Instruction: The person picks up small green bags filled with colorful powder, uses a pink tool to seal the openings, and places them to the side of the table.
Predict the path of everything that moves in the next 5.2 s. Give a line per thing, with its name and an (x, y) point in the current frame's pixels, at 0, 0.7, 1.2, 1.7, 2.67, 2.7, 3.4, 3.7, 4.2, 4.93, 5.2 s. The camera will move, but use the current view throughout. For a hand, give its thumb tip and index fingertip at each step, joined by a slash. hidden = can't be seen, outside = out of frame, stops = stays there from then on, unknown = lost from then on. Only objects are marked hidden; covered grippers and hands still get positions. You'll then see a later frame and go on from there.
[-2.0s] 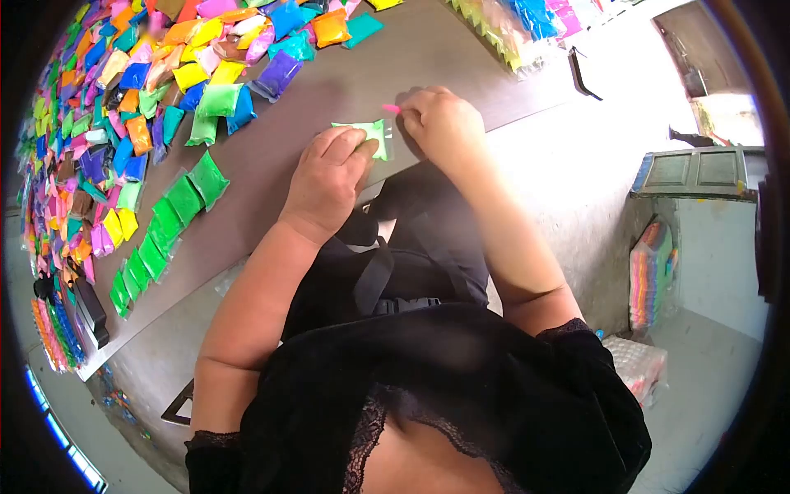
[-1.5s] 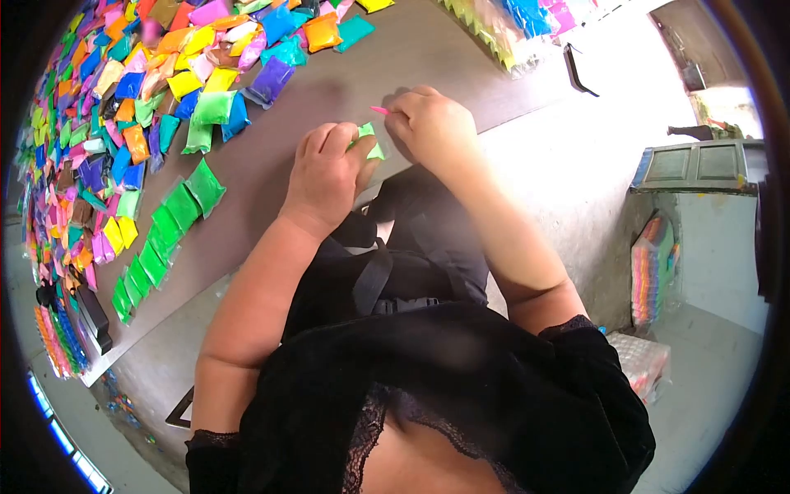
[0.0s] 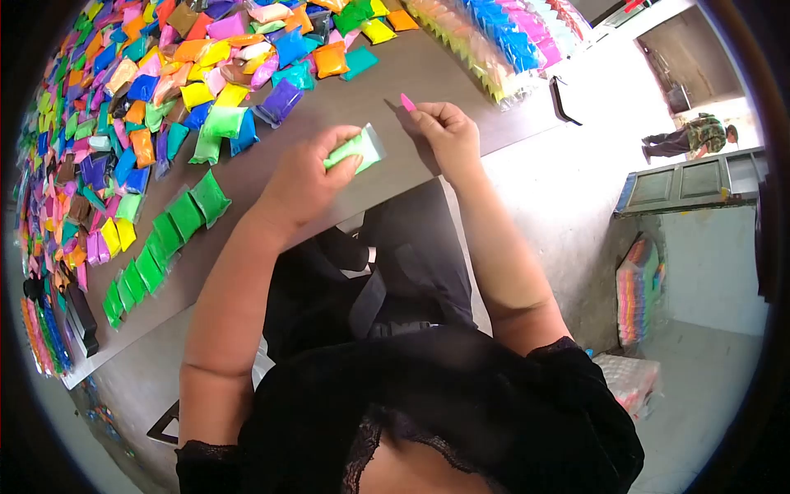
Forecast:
light green powder bag: (354, 151) (351, 158) (332, 161) (332, 163) (320, 155) (320, 155) (322, 159) (316, 156) stops
small pink tool: (409, 104) (353, 138) (370, 110) (364, 116) (330, 119) (333, 114) (352, 109) (342, 122) (332, 150) (338, 156) (343, 156)
left hand: (358, 167)/(358, 148) (341, 180)/(343, 159) (329, 167)/(334, 144) (341, 191)/(335, 165) (337, 191)/(329, 156) (337, 191)/(328, 155) (318, 167)/(313, 142) (323, 184)/(325, 159) stops
right hand: (414, 116)/(415, 114) (373, 152)/(373, 149) (381, 123)/(384, 119) (379, 127)/(381, 121) (345, 122)/(346, 118) (347, 117)/(348, 113) (363, 119)/(365, 114) (357, 129)/(357, 126) (346, 152)/(349, 152) (351, 162)/(353, 159) (351, 160)/(355, 158)

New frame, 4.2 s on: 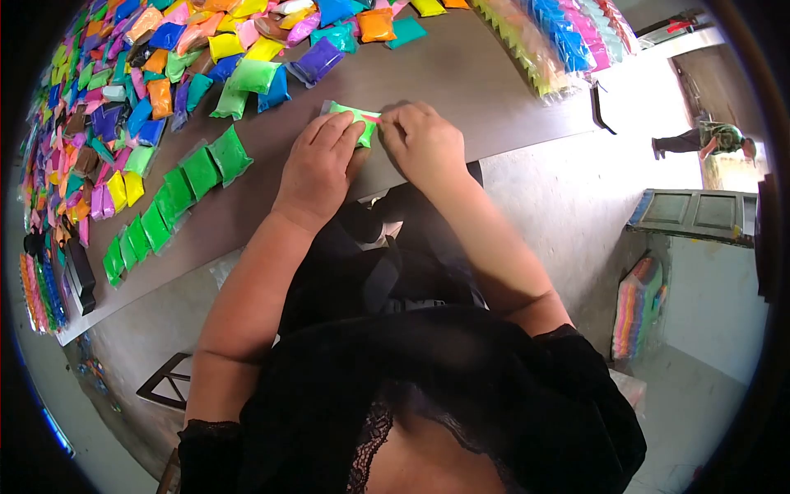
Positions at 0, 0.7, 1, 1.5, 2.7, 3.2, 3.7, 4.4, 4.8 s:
light green powder bag: (353, 123) (353, 125) (352, 126) (351, 127) (360, 128) (361, 127) (338, 134) (352, 132) (343, 126)
small pink tool: (369, 119) (376, 125) (381, 126) (362, 123) (328, 113) (347, 112) (343, 91) (340, 87) (340, 96)
left hand: (359, 153)/(363, 124) (354, 157)/(358, 123) (356, 157)/(358, 124) (359, 160)/(361, 133) (353, 161)/(359, 130) (365, 160)/(361, 130) (305, 151)/(319, 132) (366, 162)/(360, 129) (363, 166)/(356, 133)
right hand: (385, 123)/(388, 123) (389, 133)/(392, 131) (390, 132)/(394, 130) (381, 119)/(379, 117) (344, 102)/(340, 101) (361, 104)/(354, 101) (356, 85)/(351, 78) (356, 84)/(352, 82) (359, 89)/(356, 87)

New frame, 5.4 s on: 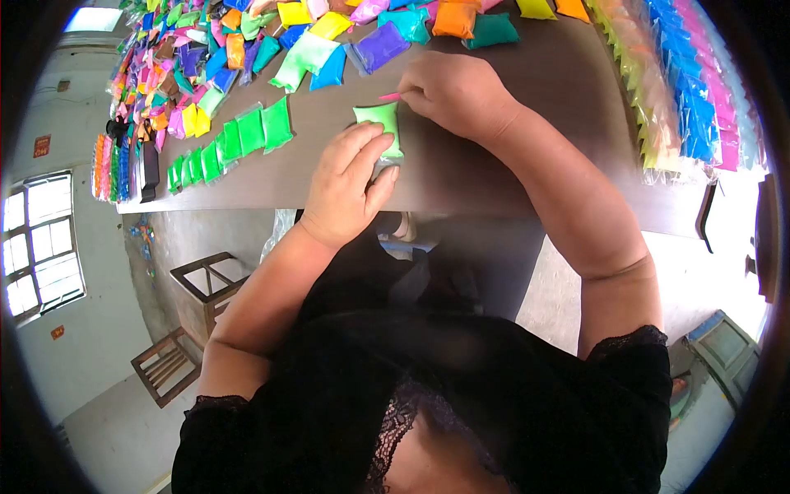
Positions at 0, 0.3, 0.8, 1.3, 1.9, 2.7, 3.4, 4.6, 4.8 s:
light green powder bag: (379, 131) (374, 124) (371, 115) (374, 112) (382, 109) (366, 154) (369, 152) (366, 145) (364, 143)
small pink tool: (390, 98) (385, 74) (387, 69) (388, 68) (398, 57) (451, 108) (398, 127) (373, 124) (378, 129)
left hand: (392, 170)/(388, 138) (381, 144)/(370, 103) (379, 152)/(374, 116) (356, 128)/(352, 91) (398, 162)/(382, 101) (365, 189)/(358, 151) (368, 195)/(368, 161) (374, 203)/(377, 175) (374, 204)/(377, 174)
right hand: (406, 97)/(407, 91) (407, 77)/(409, 73) (405, 71)/(411, 66) (406, 72)/(409, 67) (409, 66)/(414, 55) (459, 124)/(465, 120) (414, 131)/(415, 123) (386, 133)/(384, 125) (393, 143)/(390, 134)

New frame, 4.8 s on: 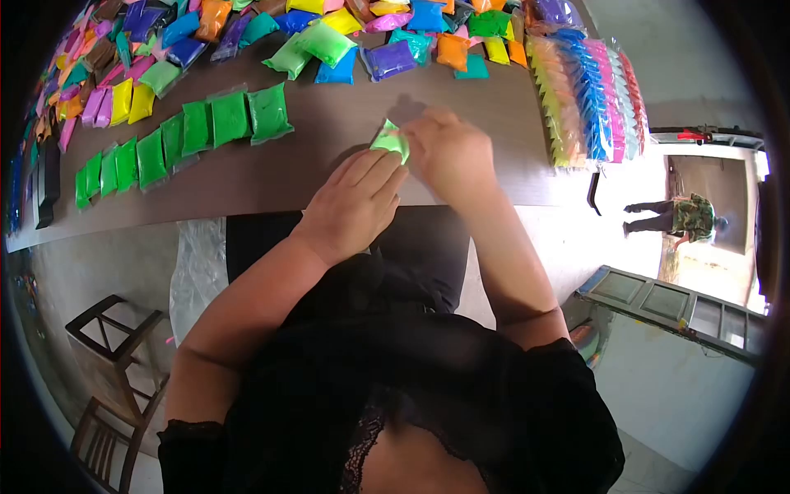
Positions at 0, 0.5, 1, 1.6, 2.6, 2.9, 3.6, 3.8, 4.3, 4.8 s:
light green powder bag: (389, 143) (389, 143) (390, 145) (392, 145) (393, 145) (394, 145) (395, 146) (395, 147) (397, 163) (398, 162)
small pink tool: (395, 132) (396, 130) (397, 128) hidden (404, 126) (408, 122) (437, 114) (442, 112) (409, 151) (419, 140)
left hand: (393, 199)/(403, 171) (393, 199)/(403, 171) (392, 199)/(403, 172) (391, 199)/(403, 172) (392, 198)/(403, 171) (392, 198)/(403, 172) (396, 180)/(413, 149) (396, 183)/(412, 152) (395, 194)/(410, 165) (396, 193)/(410, 166)
right hand: (410, 146)/(407, 138) (406, 142)/(406, 139) (406, 141)/(401, 134) (419, 127)/(412, 122) (420, 136)/(418, 133) (427, 127)/(423, 123) (450, 126)/(451, 123) (452, 124)/(454, 121) (423, 163)/(422, 158) (429, 150)/(431, 149)

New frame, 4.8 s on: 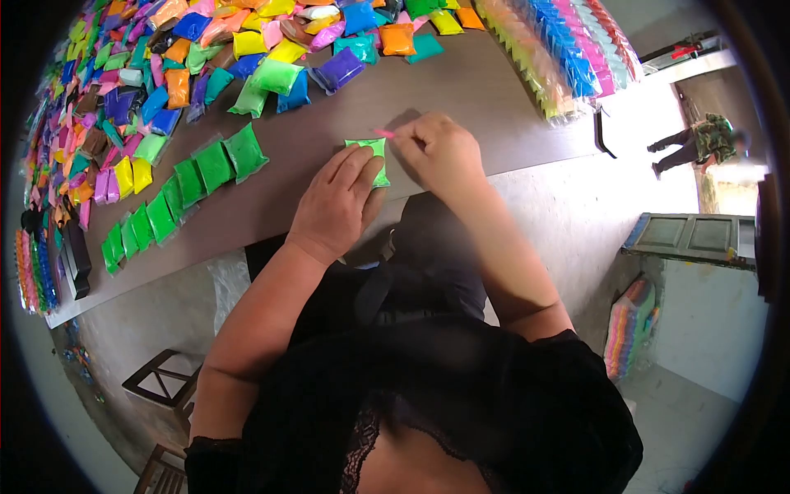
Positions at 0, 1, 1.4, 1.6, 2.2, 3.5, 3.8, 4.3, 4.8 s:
light green powder bag: (368, 161) (369, 160) (370, 163) (371, 159) (376, 159) (379, 162) (381, 164) (377, 167) (388, 189)
small pink tool: (385, 133) (368, 132) (350, 144) (402, 100) (392, 149) (384, 149) (416, 145) (383, 159) (429, 111)
left hand: (377, 190)/(379, 161) (377, 192)/(381, 161) (377, 191)/(381, 159) (381, 191)/(369, 142) (377, 195)/(377, 161) (381, 192)/(383, 165) (379, 198)/(380, 167) (383, 207)/(387, 174) (384, 205)/(394, 177)
right hand: (397, 141)/(401, 139) (388, 129)/(388, 128) (374, 129)/(366, 128) (415, 111)/(413, 106) (405, 157)/(403, 154) (400, 159)/(400, 156) (430, 156)/(431, 152) (403, 167)/(402, 161) (445, 122)/(444, 117)

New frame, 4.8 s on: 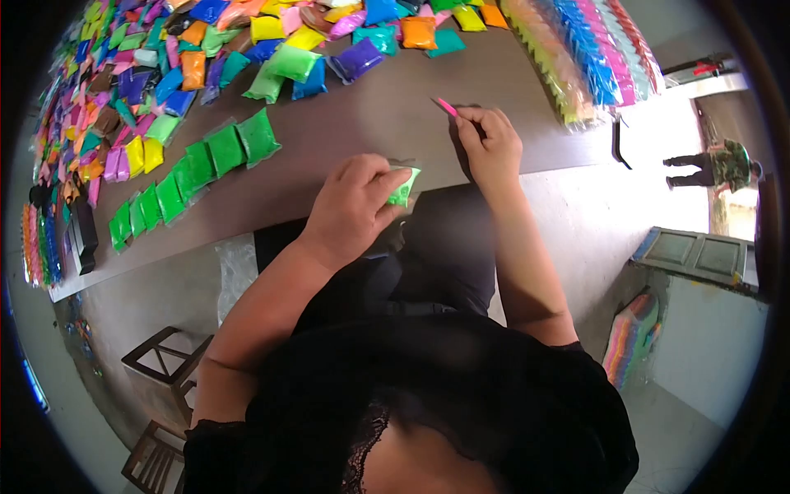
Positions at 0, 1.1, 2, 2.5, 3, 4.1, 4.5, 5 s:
light green powder bag: (400, 184) (345, 128) (300, 125) stops
light green powder bag: (264, 84) (264, 84) (264, 84) (264, 84) (264, 84) (248, 73) (242, 103) (236, 139)
light green powder bag: (294, 63) (294, 63) (294, 63) (294, 63) (294, 63) (294, 63) (294, 63) (306, 45)
left hand: (395, 199)/(407, 172) (357, 148)/(359, 106) (317, 145)/(285, 103) (149, 198)/(120, 191) (199, 175)/(171, 138) (248, 78)/(233, 53) (265, 91)/(254, 62) (298, 69)/(306, 43)

